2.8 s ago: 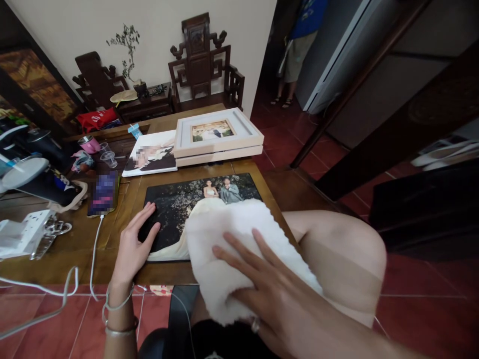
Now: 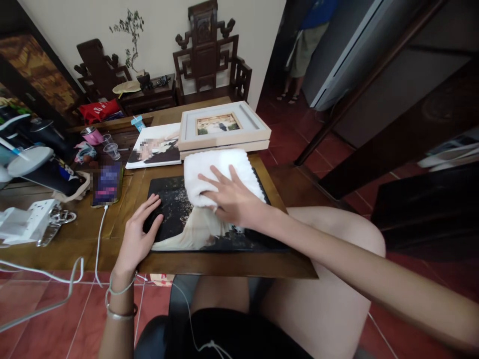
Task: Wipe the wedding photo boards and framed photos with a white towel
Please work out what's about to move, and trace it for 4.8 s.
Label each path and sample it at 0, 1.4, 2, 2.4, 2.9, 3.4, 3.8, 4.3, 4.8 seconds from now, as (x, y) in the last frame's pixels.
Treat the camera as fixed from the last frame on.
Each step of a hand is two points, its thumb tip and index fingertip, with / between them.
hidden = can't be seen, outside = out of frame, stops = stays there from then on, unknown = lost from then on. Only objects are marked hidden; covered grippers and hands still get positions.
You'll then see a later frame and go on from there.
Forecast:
white towel: (222, 179) (196, 187) (212, 248) (197, 185) (214, 222) (239, 203) (257, 189) (244, 173) (258, 250)
left hand: (163, 214)/(164, 200) (160, 213)/(163, 200) (160, 213)/(163, 199) (137, 212)/(142, 192) (147, 213)/(152, 195) (164, 216)/(166, 204) (166, 216)/(166, 204) (166, 217)/(167, 206) (165, 215)/(164, 202)
right hand: (212, 210)/(199, 200) (186, 214)/(175, 207) (200, 306)/(187, 286) (182, 211)/(175, 201) (217, 257)/(192, 252) unknown

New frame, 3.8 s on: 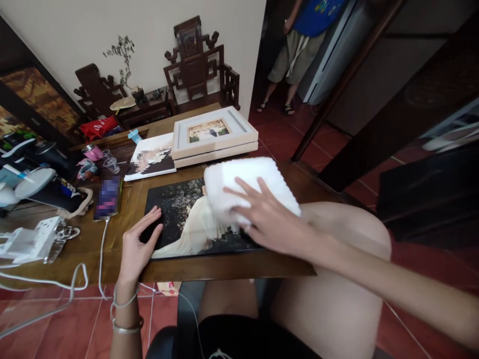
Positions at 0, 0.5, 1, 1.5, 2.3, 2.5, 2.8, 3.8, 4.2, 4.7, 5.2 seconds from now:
white towel: (249, 191) (236, 177) (255, 252) (249, 191) (243, 188) (252, 223) (238, 181) (239, 176) (260, 260) (234, 201) (210, 185)
right hand: (243, 223)/(226, 219) (233, 201)/(217, 199) (266, 294)/(250, 296) (251, 218)/(233, 219) (239, 214)/(224, 211) (258, 256)/(247, 260) (241, 205)/(224, 205) (238, 195)/(229, 198) (272, 299)/(258, 306) (234, 231)/(215, 226) (205, 207)/(194, 204)

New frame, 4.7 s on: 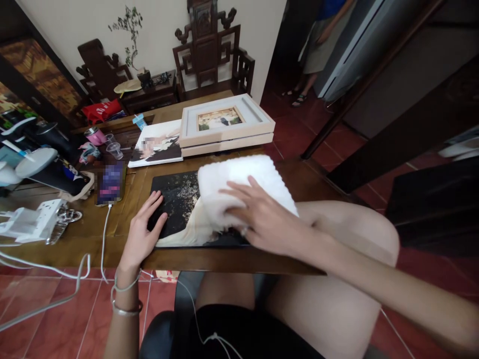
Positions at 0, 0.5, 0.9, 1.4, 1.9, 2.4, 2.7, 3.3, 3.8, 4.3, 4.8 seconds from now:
white towel: (244, 192) (219, 174) (227, 241) (202, 172) (213, 223) (188, 242) (215, 210) (197, 170) (255, 241) (250, 168) (250, 197)
left hand: (167, 213)/(166, 196) (167, 213)/(166, 196) (167, 212)/(166, 196) (162, 210)/(167, 197) (164, 211)/(167, 196) (126, 216)/(137, 186) (164, 212)/(164, 194) (167, 213)/(166, 196) stops
right hand: (241, 223)/(221, 217) (212, 197)/(200, 193) (218, 286)/(202, 272) (194, 195)/(181, 190) (207, 265)/(189, 252) (191, 281)/(179, 276) (219, 242)/(199, 240) (188, 184)/(178, 182) (264, 278)/(246, 282) (247, 190)/(237, 194) (262, 228)/(241, 232)

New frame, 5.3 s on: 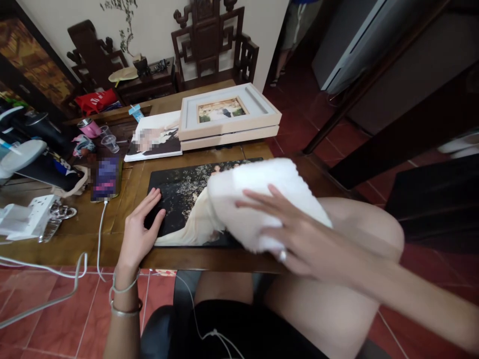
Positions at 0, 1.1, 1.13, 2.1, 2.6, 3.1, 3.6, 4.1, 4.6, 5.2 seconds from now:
white towel: (263, 202) (222, 210) (221, 199) (195, 167) (221, 212) (184, 236) (200, 172) (219, 166) (237, 253) (219, 207)
left hand: (166, 209)/(164, 193) (164, 211)/(163, 190) (164, 211)/(163, 190) (162, 210)/(163, 190) (161, 209)/(163, 190) (119, 210)/(130, 183) (165, 210)/(165, 193) stops
right hand: (273, 241)/(254, 246) (221, 250)/(200, 240) (217, 233)/(197, 224) (185, 192)/(173, 186) (214, 256)/(194, 242) (186, 278)/(173, 275) (184, 191)/(175, 186) (212, 179)/(199, 180) (244, 294)/(220, 293) (208, 252)/(192, 240)

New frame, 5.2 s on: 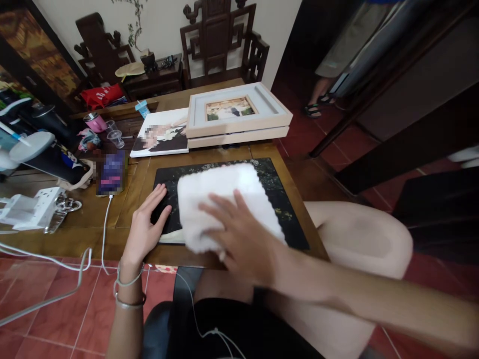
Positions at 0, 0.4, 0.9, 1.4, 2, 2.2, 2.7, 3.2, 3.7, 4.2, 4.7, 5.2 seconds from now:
white towel: (226, 205) (221, 185) (232, 255) (244, 157) (252, 183) (263, 160) (263, 205) (281, 197) (262, 168) (275, 261) (255, 184) (243, 178)
right hand: (214, 251)/(198, 237) (213, 218)/(195, 208) (219, 294)/(215, 292) (232, 178)/(220, 176) (254, 213)/(232, 210) (255, 184)/(241, 183) (272, 246)/(254, 247) (285, 234)/(270, 237) (263, 194)/(248, 196) (286, 305)/(266, 307) (246, 204)/(226, 199) (239, 211)/(219, 202)

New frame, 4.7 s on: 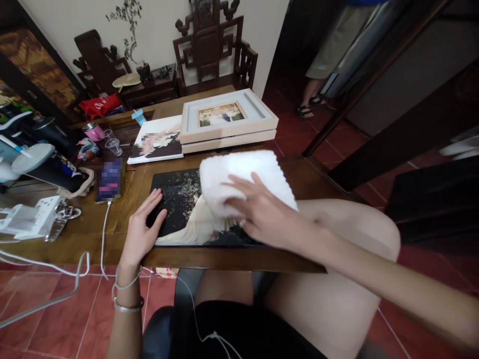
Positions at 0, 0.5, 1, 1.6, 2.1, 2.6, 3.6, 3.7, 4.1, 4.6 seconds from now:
white towel: (245, 185) (234, 180) (238, 247) (220, 189) (215, 179) (219, 251) (231, 183) (235, 172) (192, 240) (188, 171)
left hand: (168, 209)/(166, 193) (168, 210)/(166, 194) (168, 209)/(166, 194) (167, 209)/(167, 194) (167, 210)/(167, 194) (167, 210)/(168, 194) (165, 208)/(169, 194) (164, 208)/(168, 194) (135, 208)/(146, 186) (167, 210)/(166, 194)
right hand: (239, 205)/(220, 201) (232, 212)/(213, 204) (227, 284)/(221, 285) (208, 222)/(194, 212) (205, 207)/(192, 199) (207, 295)/(197, 287) (225, 214)/(206, 206) (219, 195)/(206, 188) (195, 281)/(181, 278) (172, 185)/(165, 182)

